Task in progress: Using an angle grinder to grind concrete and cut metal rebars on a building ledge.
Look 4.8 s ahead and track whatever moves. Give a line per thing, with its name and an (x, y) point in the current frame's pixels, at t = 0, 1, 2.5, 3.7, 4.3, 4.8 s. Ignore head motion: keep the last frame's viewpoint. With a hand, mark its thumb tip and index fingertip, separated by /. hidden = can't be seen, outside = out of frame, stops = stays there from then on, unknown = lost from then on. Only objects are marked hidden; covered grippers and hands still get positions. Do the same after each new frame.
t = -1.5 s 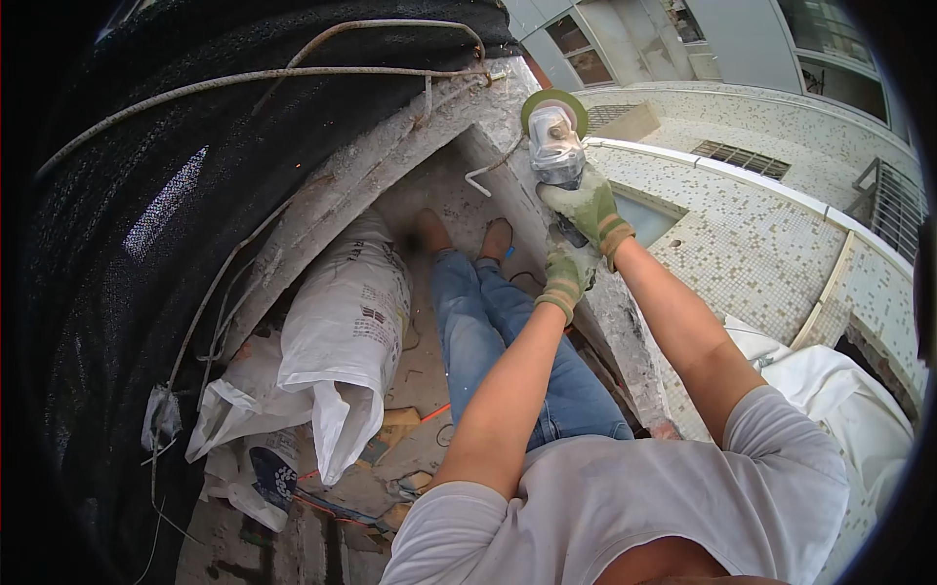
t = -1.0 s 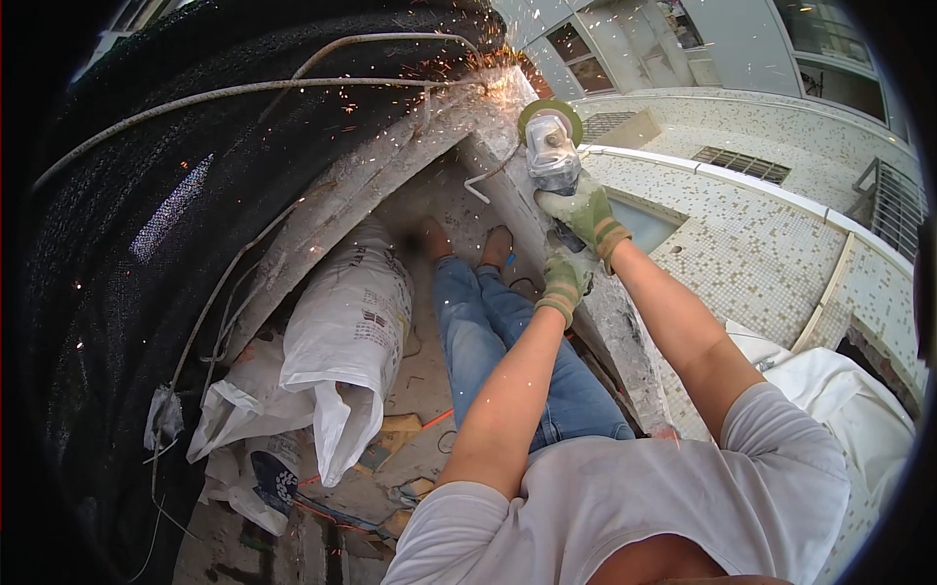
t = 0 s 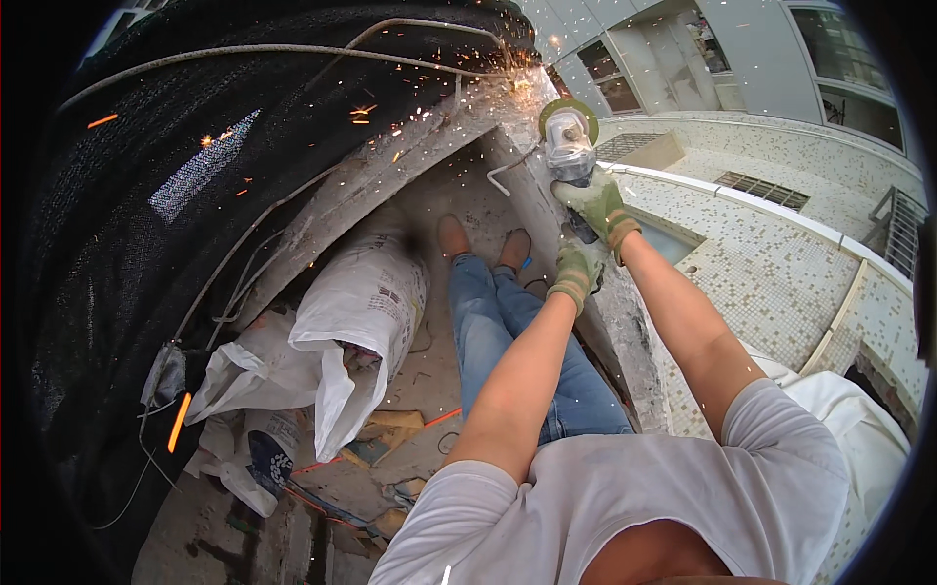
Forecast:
angle grinder with green disc: (572, 161) (572, 160) (657, 263) (637, 261) (581, 265) (515, 199)
left hand: (613, 237)/(584, 217) (611, 235)/(584, 218) (488, 176)/(481, 185) (395, 464)/(390, 463) (533, 349)/(527, 324) (547, 293)/(528, 281)
right hand: (559, 185)/(568, 173) (559, 185)/(567, 175) (631, 273)/(632, 268) (613, 284)/(614, 276) (564, 285)/(562, 282) (500, 224)/(499, 222)

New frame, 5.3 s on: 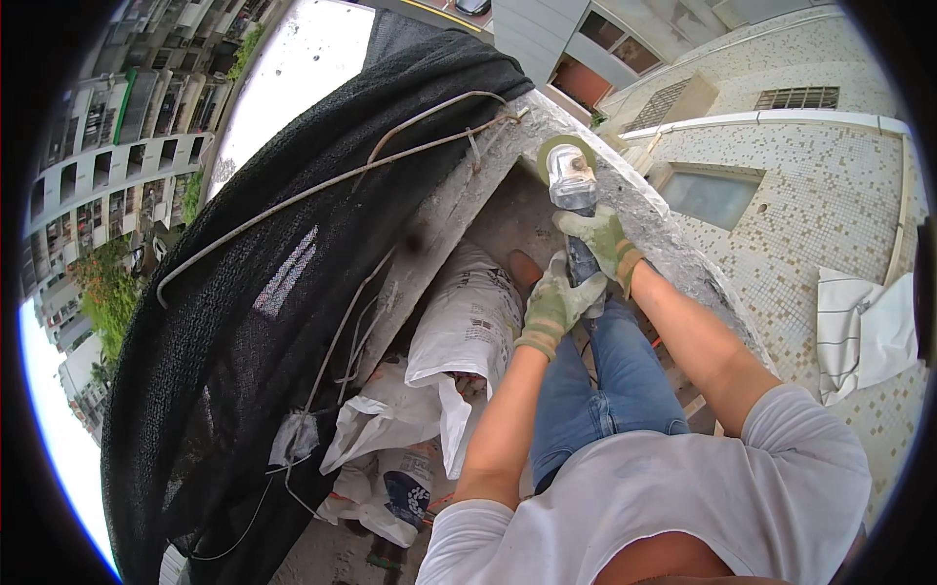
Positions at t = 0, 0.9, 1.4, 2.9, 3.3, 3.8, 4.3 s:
angle grinder with green disc: (575, 200) (576, 163) (561, 156) (689, 230) (681, 237) (657, 237) (637, 219)
left hand: (593, 280)/(560, 258) (355, 180)/(348, 166) (367, 172)/(358, 171) (526, 115)/(523, 112) (531, 226)/(527, 224) (508, 196)/(485, 173) (535, 238)/(523, 225)
right hand: (561, 219)/(564, 216) (562, 183)/(568, 173) (549, 171)/(554, 160) (671, 246)/(667, 228) (665, 247)/(660, 239) (641, 255)/(637, 246) (621, 238)/(618, 232)

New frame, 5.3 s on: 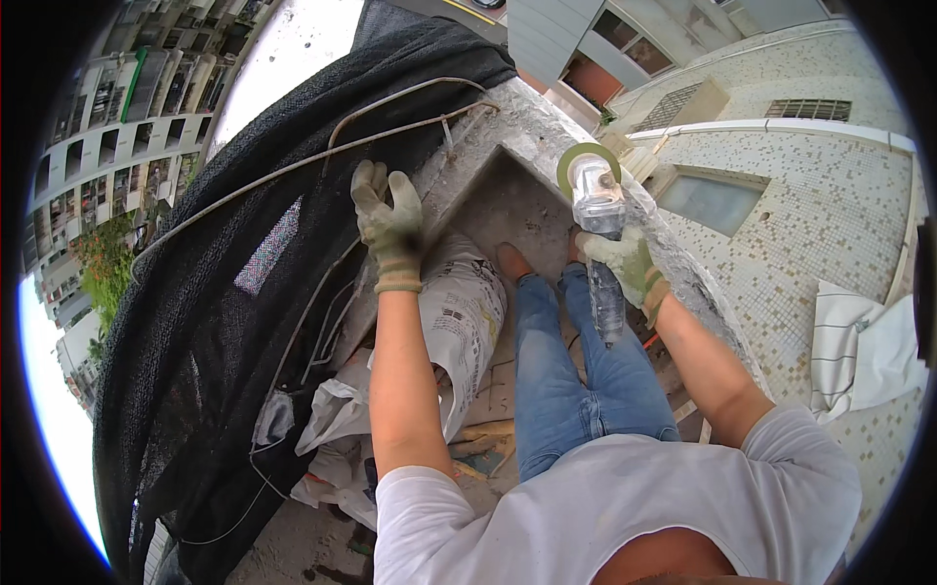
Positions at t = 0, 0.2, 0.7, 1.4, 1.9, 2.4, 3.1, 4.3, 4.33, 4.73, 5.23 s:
angle grinder with green disc: (599, 221) (580, 220) (551, 228) (515, 227) (490, 212) (484, 214) (516, 228) (486, 217) stops
left hand: (396, 176)/(368, 164) (435, 208)/(417, 189) (433, 200)/(428, 195) (556, 303)/(524, 288) (518, 295)/(479, 275) (506, 296)/(472, 276) (560, 307)/(555, 297) (547, 271)/(543, 260) stops
right hand: (585, 243)/(587, 237) (567, 241)/(570, 239) (538, 246)/(543, 238) (503, 236)/(500, 236) (474, 227)/(474, 229) (469, 221)/(466, 231) (504, 244)/(504, 245) (483, 236)/(488, 228) stops

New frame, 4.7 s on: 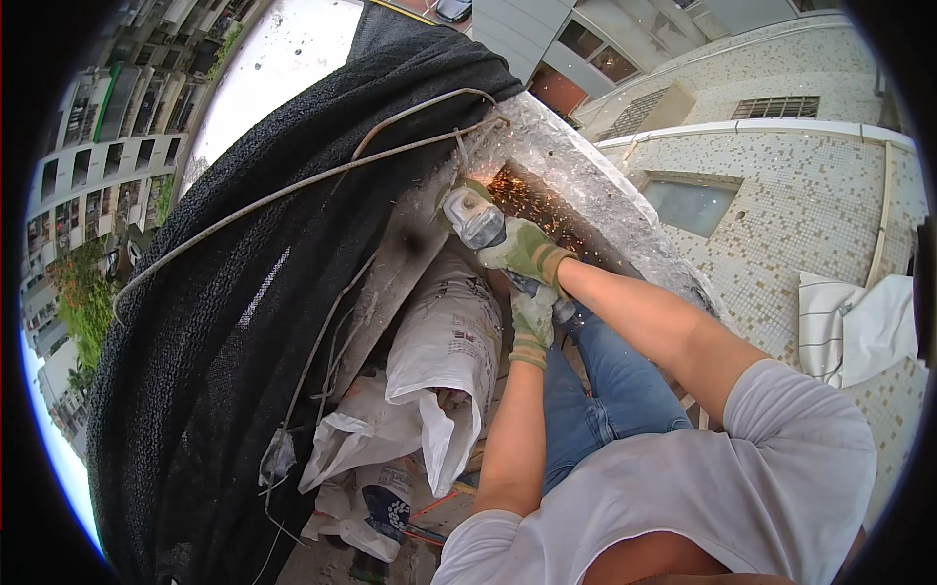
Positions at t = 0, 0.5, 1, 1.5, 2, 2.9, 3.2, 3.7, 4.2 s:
angle grinder with green disc: (486, 234) (484, 232) (483, 233) (483, 233) (578, 251) (645, 278) (649, 283) (652, 271) (648, 291)
short bent gray metal rod: (463, 149) (463, 149) (463, 149) (463, 149) (463, 149) (455, 144) (457, 139) (450, 141) (437, 151)
left hand: (550, 283)/(537, 266) (547, 284)/(538, 270) (545, 284)/(538, 272) (547, 283)/(538, 269) (523, 285)/(514, 267) (454, 129)/(456, 138) (449, 131)/(456, 135) (446, 137)/(452, 141) (430, 148)/(436, 147)
right hand: (486, 254)/(490, 242) (484, 253)/(490, 242) (483, 253)/(488, 242) (484, 253)/(487, 240) (564, 273)/(578, 258) (629, 297)/(633, 277) (632, 303)/(637, 283) (637, 291)/(643, 273) (638, 310)/(646, 282)

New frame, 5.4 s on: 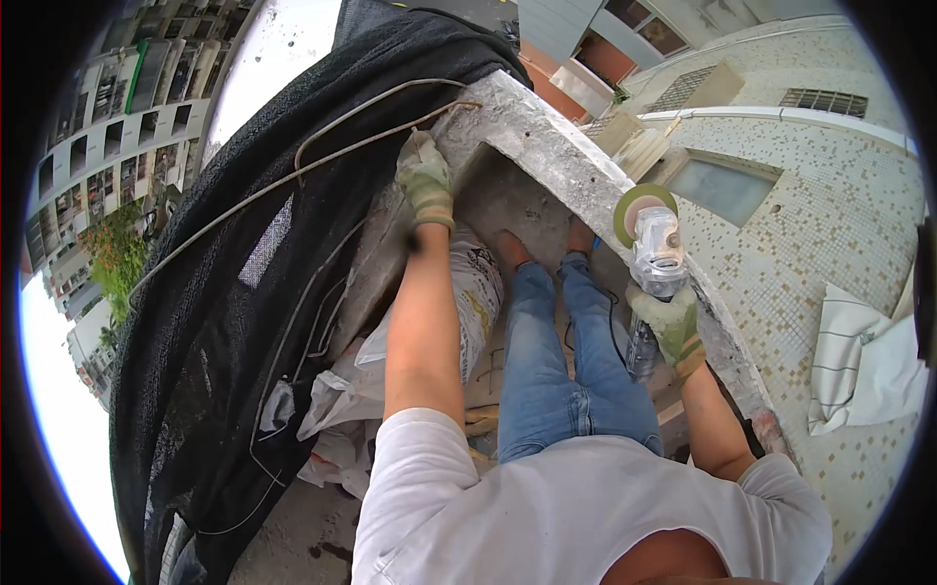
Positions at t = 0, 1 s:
angle grinder with green disc: (657, 272) (612, 283)
short bent gray metal rod: (417, 136) (403, 149)
left hand: (421, 132)/(430, 133) (479, 263)/(465, 244)
right hand: (635, 292)/(638, 281) (594, 306)/(600, 301)

